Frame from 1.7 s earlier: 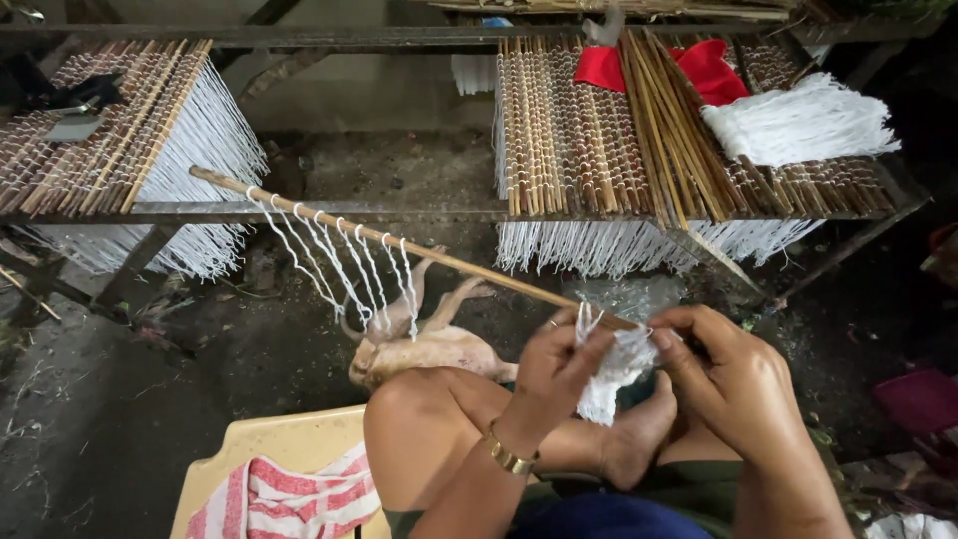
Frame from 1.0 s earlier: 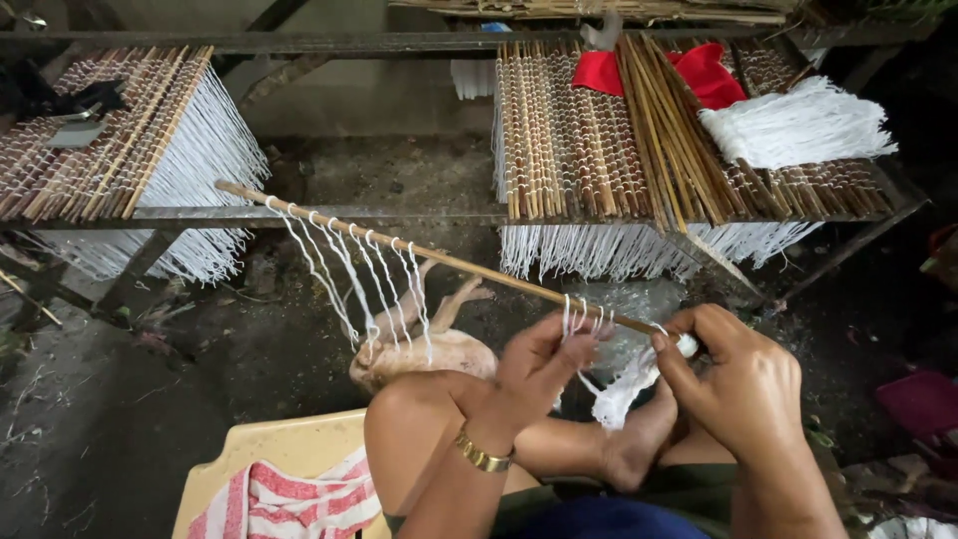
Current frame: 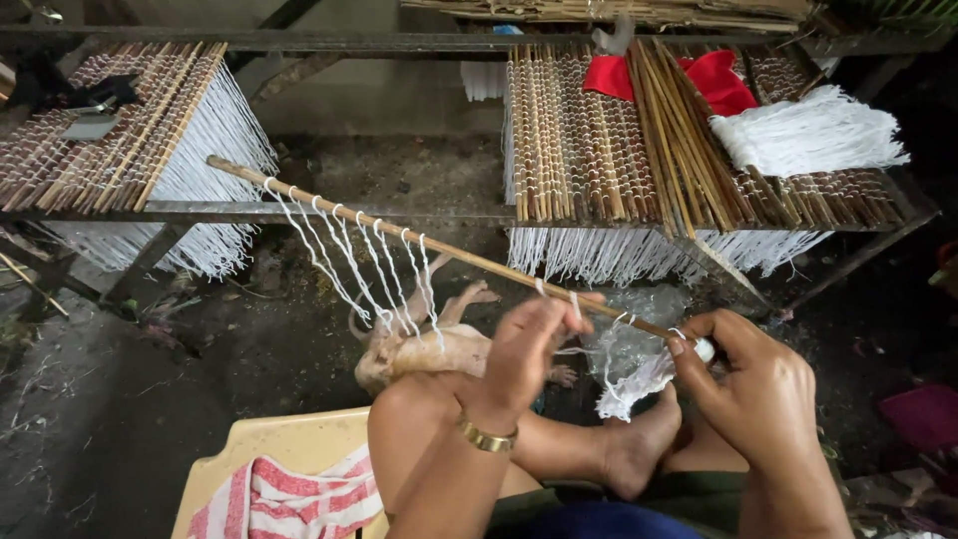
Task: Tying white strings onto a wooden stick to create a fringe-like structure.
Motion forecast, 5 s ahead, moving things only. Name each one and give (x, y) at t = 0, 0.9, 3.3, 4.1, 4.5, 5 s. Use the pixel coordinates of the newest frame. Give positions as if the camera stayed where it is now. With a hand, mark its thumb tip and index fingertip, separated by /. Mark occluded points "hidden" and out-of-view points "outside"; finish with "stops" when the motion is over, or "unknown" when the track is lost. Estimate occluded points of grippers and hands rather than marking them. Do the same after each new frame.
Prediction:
wooden stick with white string fringe: (446, 250) (435, 251) (582, 258) (573, 264) (581, 268) (486, 271)
small bundle of white strings: (644, 379) (637, 386) (744, 369) (733, 377) (733, 380) (648, 363)
left hand: (556, 311)/(579, 331) (565, 326)/(559, 321) (495, 281)/(496, 232) (500, 279)/(511, 240) (450, 273)/(451, 231) (626, 331)/(641, 317)
right hand: (681, 348)/(690, 338) (681, 353)/(688, 344) (787, 324)/(797, 321) (779, 339)/(786, 328) (780, 339)/(791, 332) (694, 355)/(687, 338)

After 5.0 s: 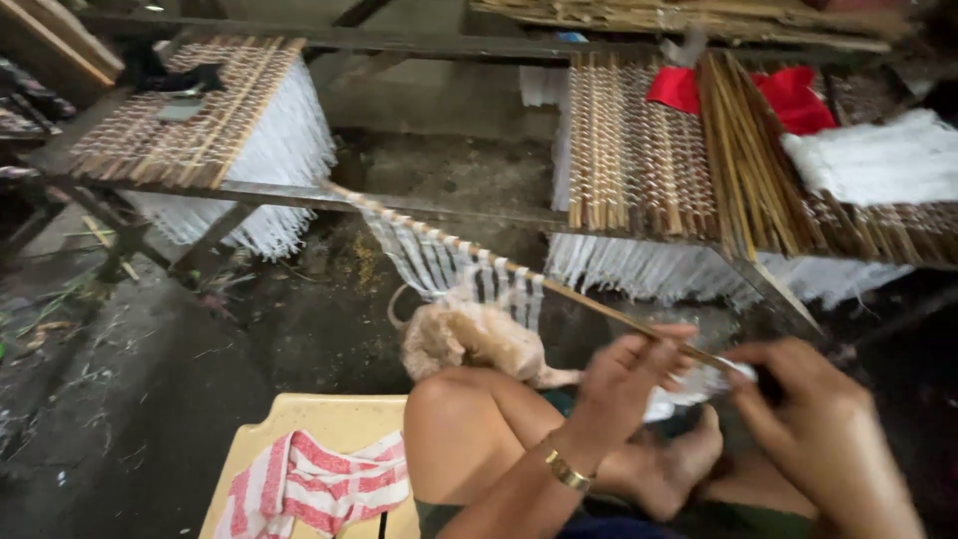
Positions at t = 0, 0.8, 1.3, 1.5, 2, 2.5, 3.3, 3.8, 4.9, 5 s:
wooden stick with white string fringe: (531, 275) (482, 254) (445, 256) (444, 259) (437, 260) (450, 261) (457, 266) (486, 264) (511, 258) (503, 255)
small bundle of white strings: (692, 385) (662, 401) (663, 415) (682, 400) (677, 420) (687, 407) (664, 404) (651, 414) (696, 373) (689, 388)
left hand: (671, 349)/(688, 336) (620, 340)/(641, 341) (636, 360)/(652, 356) (680, 385)/(683, 389) (688, 400)/(696, 395) (682, 384)/(694, 383) (601, 343)/(611, 364) (529, 304)/(539, 315) (705, 364)/(706, 357) (678, 352)/(690, 357)
right hand: (743, 382)/(736, 363) (715, 375)/(727, 369) (720, 376)/(713, 363) (714, 380)/(710, 367) (702, 386)/(713, 377) (712, 382)/(708, 370) (710, 378)/(713, 370) (721, 379)/(723, 367) (751, 351)/(736, 338) (741, 357)/(732, 343)

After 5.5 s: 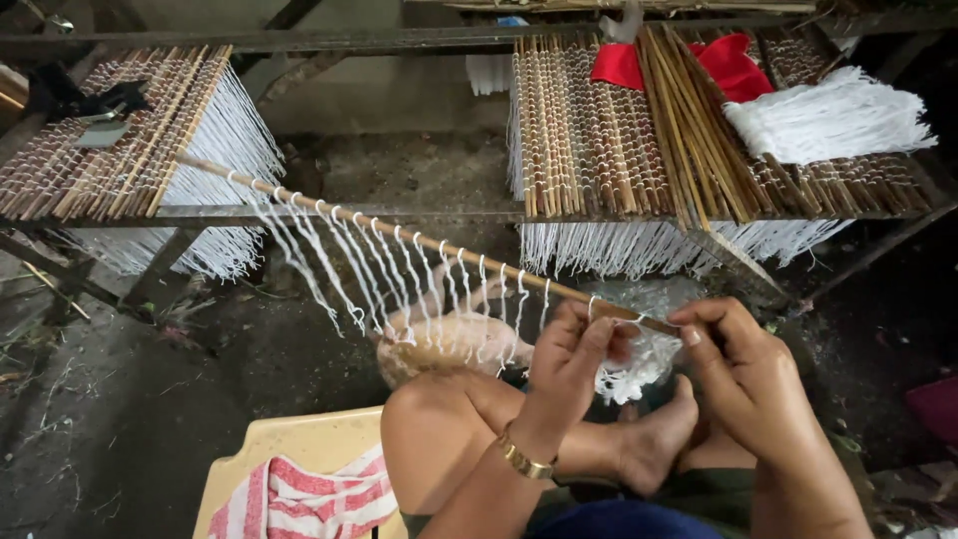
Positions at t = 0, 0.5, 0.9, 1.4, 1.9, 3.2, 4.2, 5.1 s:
wooden stick with white string fringe: (431, 244) (424, 239) (412, 250) (434, 276) (325, 260) (379, 250) (382, 216) (702, 135)
small bundle of white strings: (638, 364) (635, 370) (634, 373) (644, 362) hidden (768, 504) (768, 504) hidden
left hand: (612, 327)/(622, 320) (619, 335)/(627, 334) (618, 338)/(637, 339) (583, 322)/(601, 319) (505, 294)/(529, 288) (603, 346)/(602, 337) (540, 317)/(557, 354) (387, 120)/(411, 61)
right hand: (691, 332)/(677, 321) (686, 334)/(673, 321) (675, 339)/(668, 315) (720, 355)/(712, 344) (906, 460)/(897, 442) (681, 347)/(655, 322) (733, 323)/(678, 283) unknown

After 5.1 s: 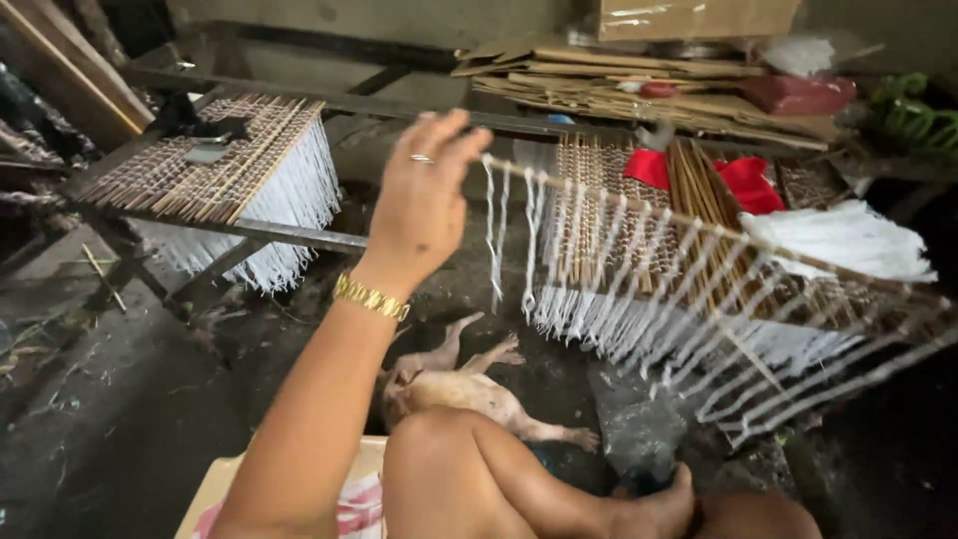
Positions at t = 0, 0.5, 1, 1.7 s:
wooden stick with white string fringe: (711, 229) (730, 256) (712, 105) (505, 79)
left hand: (457, 177)/(487, 137) (519, 210)/(555, 202) (483, 103)/(518, 94) (432, 126)/(426, 130)

